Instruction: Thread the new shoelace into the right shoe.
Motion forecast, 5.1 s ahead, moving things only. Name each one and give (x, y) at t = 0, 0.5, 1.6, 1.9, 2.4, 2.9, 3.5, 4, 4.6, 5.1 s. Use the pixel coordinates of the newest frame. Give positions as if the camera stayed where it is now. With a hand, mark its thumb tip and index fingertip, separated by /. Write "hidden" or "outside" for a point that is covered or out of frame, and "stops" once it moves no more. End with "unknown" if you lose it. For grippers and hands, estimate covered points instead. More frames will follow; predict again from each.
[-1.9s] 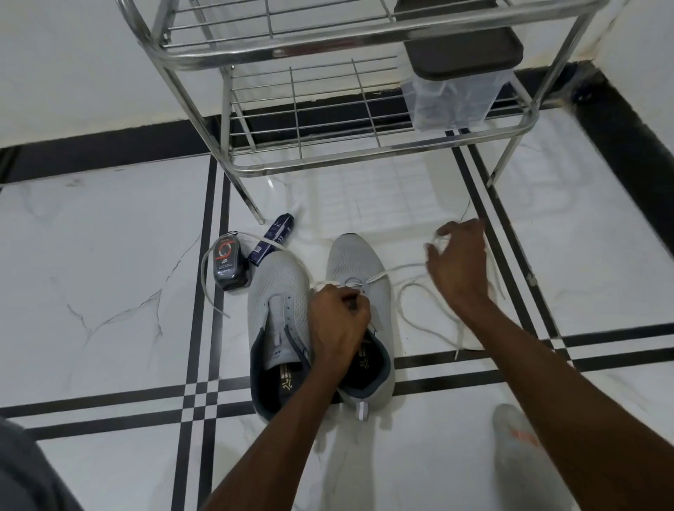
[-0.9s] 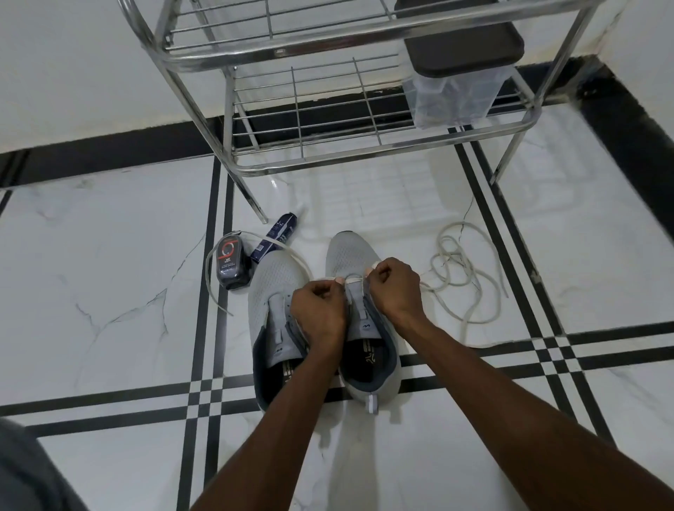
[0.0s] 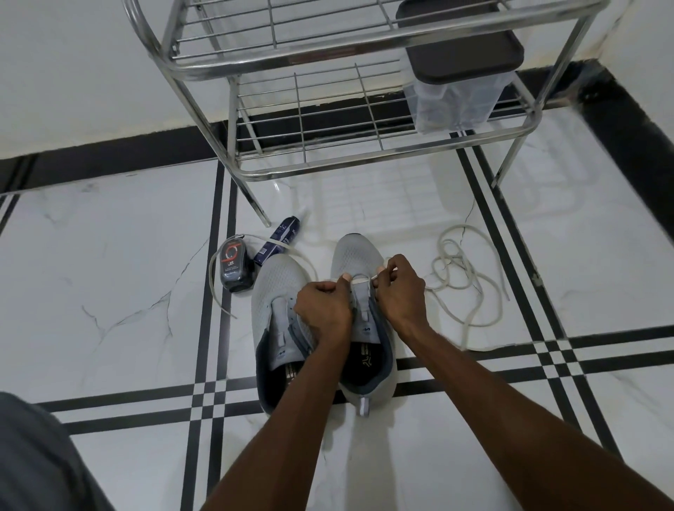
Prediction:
grey sneaker: (363, 320) (369, 318) hidden hidden hidden hidden hidden hidden hidden (363, 216)
cream shoelace: (360, 277) (360, 275) (355, 233) (348, 202) (346, 53) outside outside outside (364, 238) (354, 263)
left hand: (346, 270)/(339, 284) (346, 270)/(339, 278) (336, 216)/(354, 228) (312, 130)/(339, 147) outside outside unknown
right hand: (387, 269)/(385, 276) (388, 267)/(386, 276) (375, 217)/(357, 229) (371, 128)/(350, 147) outside outside unknown

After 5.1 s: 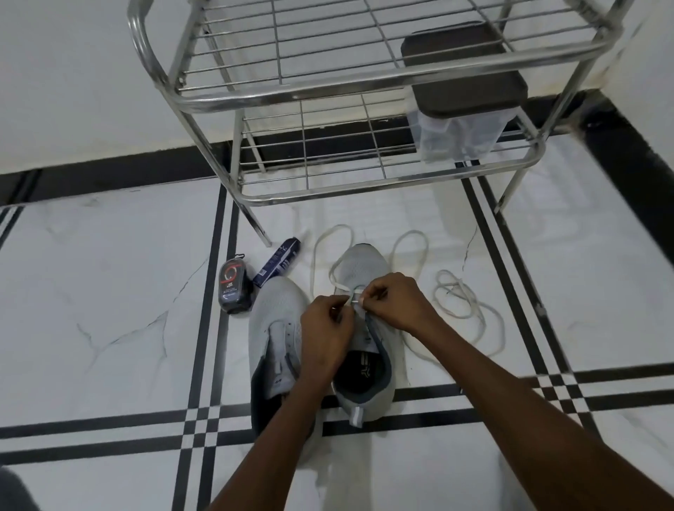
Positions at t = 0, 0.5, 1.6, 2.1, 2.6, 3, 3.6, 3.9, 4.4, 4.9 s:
grey sneaker: (364, 333) (362, 343) (373, 345) (377, 341) (375, 346) (377, 341) stops
cream shoelace: (356, 290) (352, 290) (352, 289) (350, 288) (338, 285) (340, 281) (350, 290) (350, 292) (353, 301) (340, 285)
left hand: (348, 303)/(351, 306) (343, 303)/(345, 294) (321, 287)/(326, 288) (297, 308)/(297, 293) (305, 260)/(307, 266) (313, 308)/(292, 285) (342, 287)/(342, 295) (341, 291)/(341, 297) (349, 297)/(341, 306) (272, 251)/(276, 281)
right hand: (366, 302)/(364, 304) (364, 300)/(361, 306) (369, 312)/(373, 328) (368, 311)/(371, 325) (372, 315)/(371, 329) (371, 311)/(367, 322) (377, 315)/(378, 329) (374, 313)/(378, 333) (373, 312)/(375, 327) (376, 270)/(364, 264)

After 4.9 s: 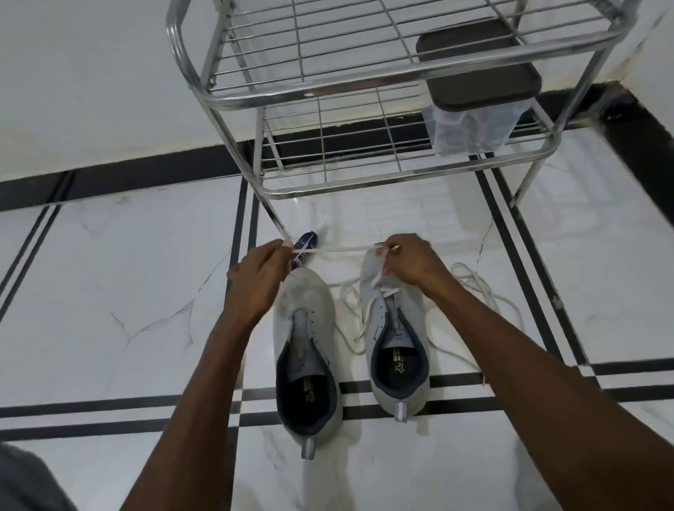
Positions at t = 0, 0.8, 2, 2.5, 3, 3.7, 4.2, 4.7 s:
cream shoelace: (353, 274) (354, 289) (351, 283) (376, 284) (380, 285) (376, 290) (380, 294) (390, 298)
left hand: (289, 240)/(292, 269) (307, 260)/(309, 284) (327, 245)/(329, 245) (382, 284)/(381, 287) (393, 296)/(391, 294) (402, 300)/(398, 317) (399, 304)/(395, 321) (396, 307)/(389, 330)
right hand: (388, 261)/(376, 256) (363, 245)/(354, 222) (380, 274)/(370, 268) (398, 299)/(399, 304) (407, 302)/(402, 298) (401, 298)/(400, 308) (400, 305)/(402, 307) (404, 307)/(405, 301)

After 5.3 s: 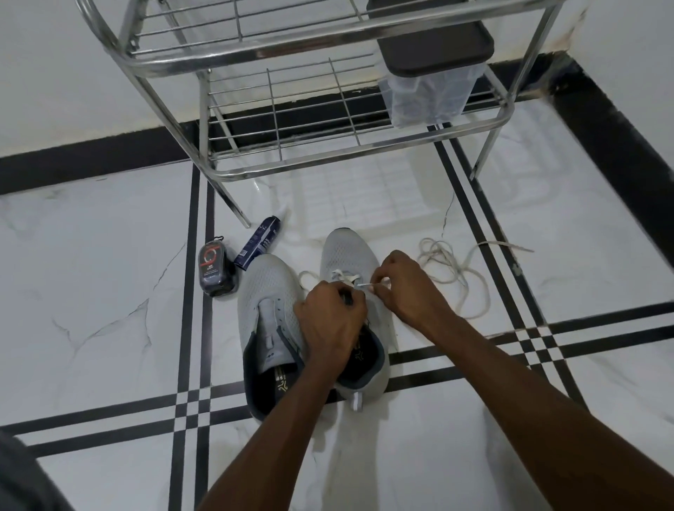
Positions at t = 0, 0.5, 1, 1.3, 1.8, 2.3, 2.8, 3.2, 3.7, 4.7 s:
grey sneaker: (359, 315) (360, 319) (357, 319) (357, 319) (357, 319) (357, 319) (352, 318) (348, 315) (354, 301) (360, 284)
cream shoelace: (363, 283) (373, 281) (381, 257) (374, 272) (348, 266) (335, 274) (330, 267) (331, 261) (334, 254) (343, 242)
left hand: (354, 287)/(357, 302) (366, 279)/(355, 272) (379, 246)/(378, 236) (366, 248)/(359, 223) (348, 234)/(346, 239) (322, 255)/(312, 242) (343, 311)/(337, 299) (325, 297)/(335, 286) (335, 280)/(344, 275) (343, 256)/(346, 261)
right hand: (371, 285)/(373, 288) (375, 270)/(381, 276) (382, 225)/(385, 234) (378, 229)/(382, 236) (367, 228)/(372, 233) (353, 274)/(350, 276) (348, 290)/(346, 290) (351, 288)/(348, 291) (352, 277)/(351, 280) (352, 250)/(364, 262)

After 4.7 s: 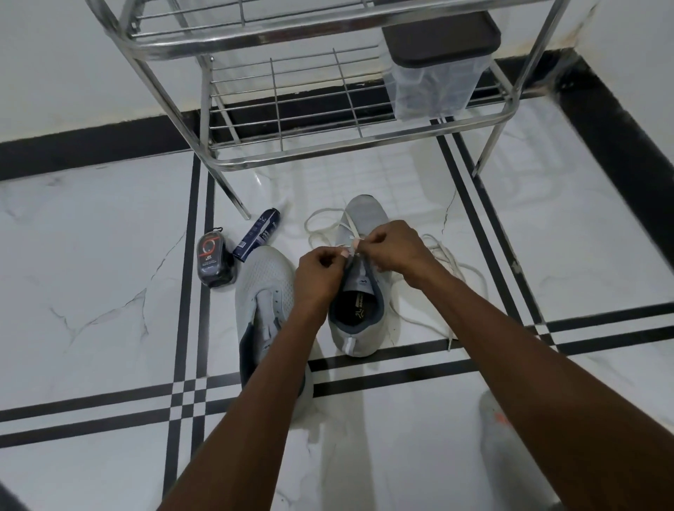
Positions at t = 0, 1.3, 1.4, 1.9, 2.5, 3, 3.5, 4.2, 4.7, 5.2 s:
grey sneaker: (361, 277) (369, 282) (370, 281) (372, 281) (372, 281) (372, 281) (372, 281) (371, 281) (376, 282) (377, 280)
cream shoelace: (345, 235) (349, 248) (339, 257) (340, 266) (343, 264) (332, 254) (334, 262) (343, 246) (341, 256) (358, 245)
left hand: (345, 249)/(348, 255) (337, 240)/(338, 250) (322, 230)/(329, 240) (333, 261)/(325, 255) (334, 230)/(327, 257) (292, 231)/(291, 258) (305, 227)/(308, 256) (351, 262)/(349, 261) (322, 277)/(322, 280) (357, 248)/(352, 254)
right hand: (354, 244)/(365, 256) (364, 261)/(370, 269) (367, 262)/(374, 269) (369, 262)/(377, 271) (366, 238)/(363, 228) (351, 219)/(349, 197) (325, 243)/(319, 220) (352, 263)/(370, 268) (373, 269)/(387, 268) (381, 246)/(373, 241)

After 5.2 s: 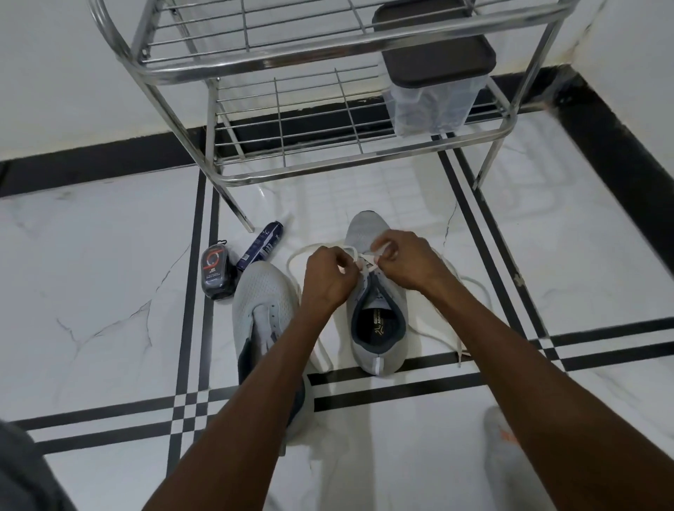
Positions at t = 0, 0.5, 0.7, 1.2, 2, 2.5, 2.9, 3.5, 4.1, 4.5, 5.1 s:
cream shoelace: (358, 258) (348, 256) (356, 258) (358, 256) (356, 259) (362, 261) (367, 264) (376, 270) stops
left hand: (357, 261)/(353, 267) (315, 248)/(306, 240) (364, 250)/(361, 243) (352, 242)/(354, 248) (343, 245)/(346, 248) (363, 256)/(365, 249) (357, 261)/(361, 258) (370, 274)/(373, 273) (374, 277)/(374, 274) (373, 275)/(373, 274) (378, 276)/(377, 277)
right hand: (381, 259)/(373, 254) (371, 230)/(368, 235) (357, 235)/(363, 234) (370, 236)/(373, 241) (368, 249)/(363, 229) (362, 255)/(363, 255) (381, 298)/(387, 284) (394, 275)/(385, 275) (396, 280)/(386, 276) (397, 278)/(386, 275) (390, 278)/(384, 277)

